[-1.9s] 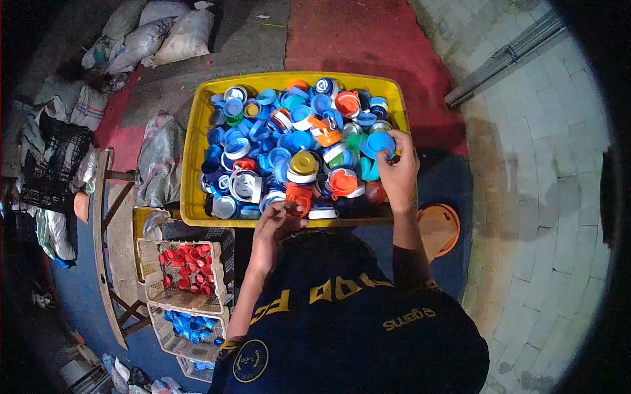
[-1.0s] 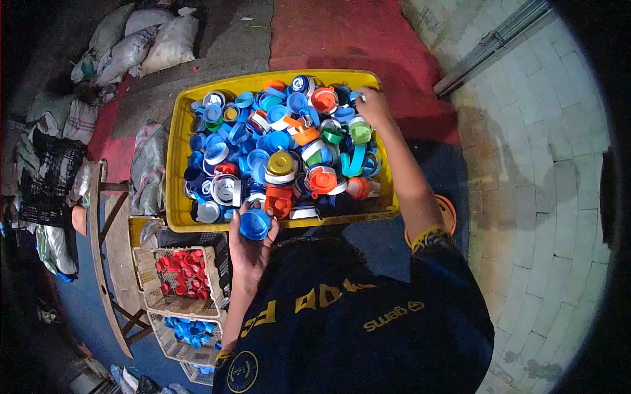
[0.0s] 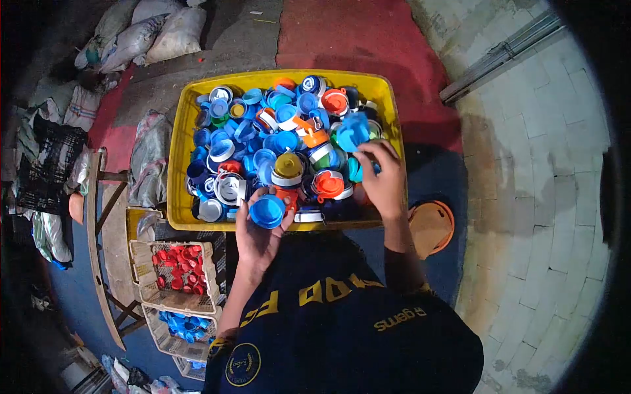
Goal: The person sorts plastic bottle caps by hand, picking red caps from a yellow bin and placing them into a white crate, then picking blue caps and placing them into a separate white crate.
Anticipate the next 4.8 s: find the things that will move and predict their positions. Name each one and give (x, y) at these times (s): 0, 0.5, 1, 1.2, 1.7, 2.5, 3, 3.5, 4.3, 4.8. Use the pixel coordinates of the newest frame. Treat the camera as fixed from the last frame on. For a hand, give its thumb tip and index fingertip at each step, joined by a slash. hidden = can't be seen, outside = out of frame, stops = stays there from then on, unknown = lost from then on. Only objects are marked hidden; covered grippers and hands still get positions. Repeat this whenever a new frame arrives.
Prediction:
wide blue flip-top cap: (352, 132) (294, 193) (275, 201) (274, 203) (265, 201) (259, 203) (254, 200) (259, 195) (249, 196) (221, 281)
tall blue cap: hidden (354, 139) (354, 139) (350, 141) (293, 208) (249, 219) (244, 218) (248, 211) (250, 220) (231, 296)
light blue hinged cap: hidden hidden hidden hidden hidden (382, 173) (392, 159) (298, 186) (276, 190) (234, 266)
left hand: (239, 200)/(265, 190) (248, 192)/(276, 173) (245, 187)/(269, 173) (242, 190)/(266, 175) (234, 193)/(259, 178) (228, 198)/(252, 180) (224, 197)/(247, 180) (228, 191)/(255, 172) (212, 205)/(239, 170) (203, 299)/(204, 266)
right hand: (359, 154)/(361, 148) (310, 222)/(307, 213) (348, 154)/(354, 142) (347, 148)/(354, 125) (282, 226)/(282, 185) (380, 177)/(387, 161) (398, 165)/(406, 153) (314, 205)/(317, 175) (315, 202)/(296, 169) (249, 274)/(227, 243)

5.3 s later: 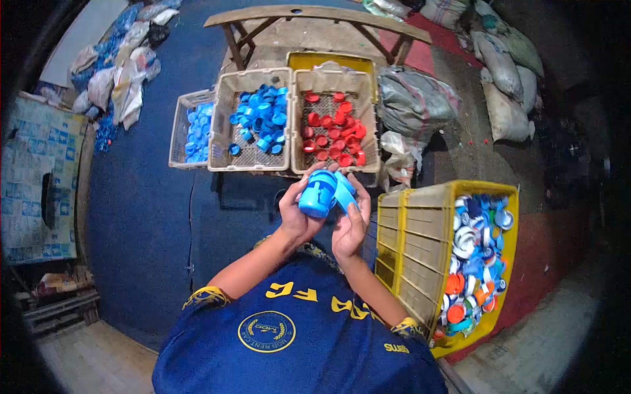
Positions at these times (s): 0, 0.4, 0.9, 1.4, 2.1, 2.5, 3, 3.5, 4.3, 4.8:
wide blue flip-top cap: (322, 183) (236, 125) hidden hidden hidden hidden hidden hidden hidden hidden
tall blue cap: (314, 202) (233, 138) hidden hidden hidden hidden hidden hidden hidden hidden
light blue hinged cap: (344, 192) (254, 128) (232, 114) hidden hidden hidden hidden hidden hidden hidden
left hand: (303, 178)/(325, 162) (222, 124)/(238, 115) (212, 115)/(224, 111) (208, 131)/(222, 131) (258, 124)/(264, 124) (305, 146)/(311, 150) (381, 217)/(386, 222) (445, 277)/(442, 286) (470, 290)/(462, 297) (476, 283)/(467, 288)
right hand: (353, 205)/(352, 178) (260, 124)/(262, 119) (243, 104)/(243, 111) (248, 107)/(246, 117) (316, 170)/(315, 170) (348, 214)/(349, 214) (399, 274)/(401, 269) (456, 340)/(458, 341) (458, 334)/(456, 332) (470, 314)/(478, 320)

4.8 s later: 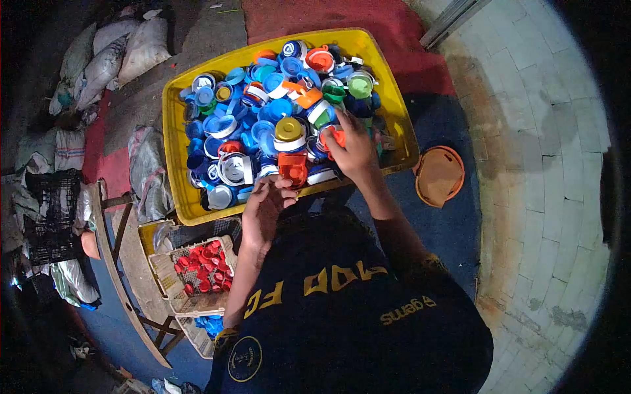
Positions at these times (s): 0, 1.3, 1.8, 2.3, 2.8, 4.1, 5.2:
round orange lid: (333, 139) (303, 141) stops
blue flip-top cap: hidden hidden hidden (359, 108) (293, 146) (256, 161) (246, 166)
left hand: (264, 186)/(280, 178) (253, 185)/(267, 175) (252, 184)/(266, 176) (270, 171)/(279, 162) (298, 161)/(281, 135) (218, 169)/(246, 140) (212, 180)/(237, 142)
right hand: (327, 134)/(338, 108) (373, 107)/(376, 97) (357, 100)/(359, 93) (367, 116)/(365, 115) (310, 155)/(309, 142) (280, 200)/(248, 185) (343, 150)/(349, 143)

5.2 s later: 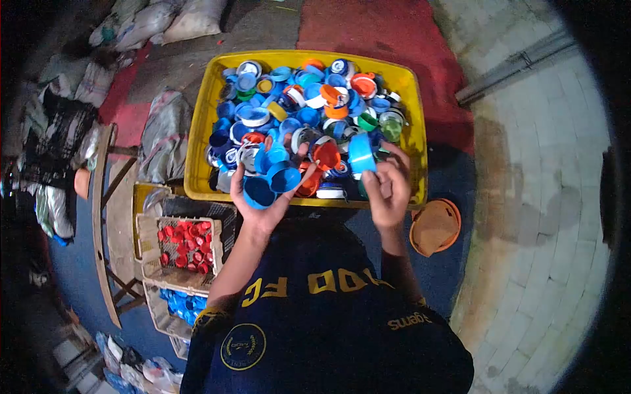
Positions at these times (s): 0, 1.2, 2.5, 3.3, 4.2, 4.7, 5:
blue flip-top cap: (273, 160) (183, 321) hidden hidden hidden hidden hidden
deep blue open cap: (259, 191) (200, 335) hidden hidden hidden hidden hidden
wide light blue cap: (361, 154) (202, 327) hidden hidden hidden hidden hidden
navy and white lid: (305, 141) (305, 141) (305, 141) (305, 141) (305, 141) (307, 150) (339, 154)
left hand: (237, 161)/(271, 135) (179, 332)/(172, 311) (191, 365)/(188, 355) (190, 324)/(193, 321) (244, 226)/(255, 220) (244, 204)/(263, 198) (241, 192)/(258, 188)
right hand: (363, 175)/(370, 170) (205, 339)/(189, 307) (177, 332)/(182, 330) (246, 308)/(247, 303) (341, 174)/(342, 165) (298, 162)/(296, 138) (332, 165)/(337, 144)

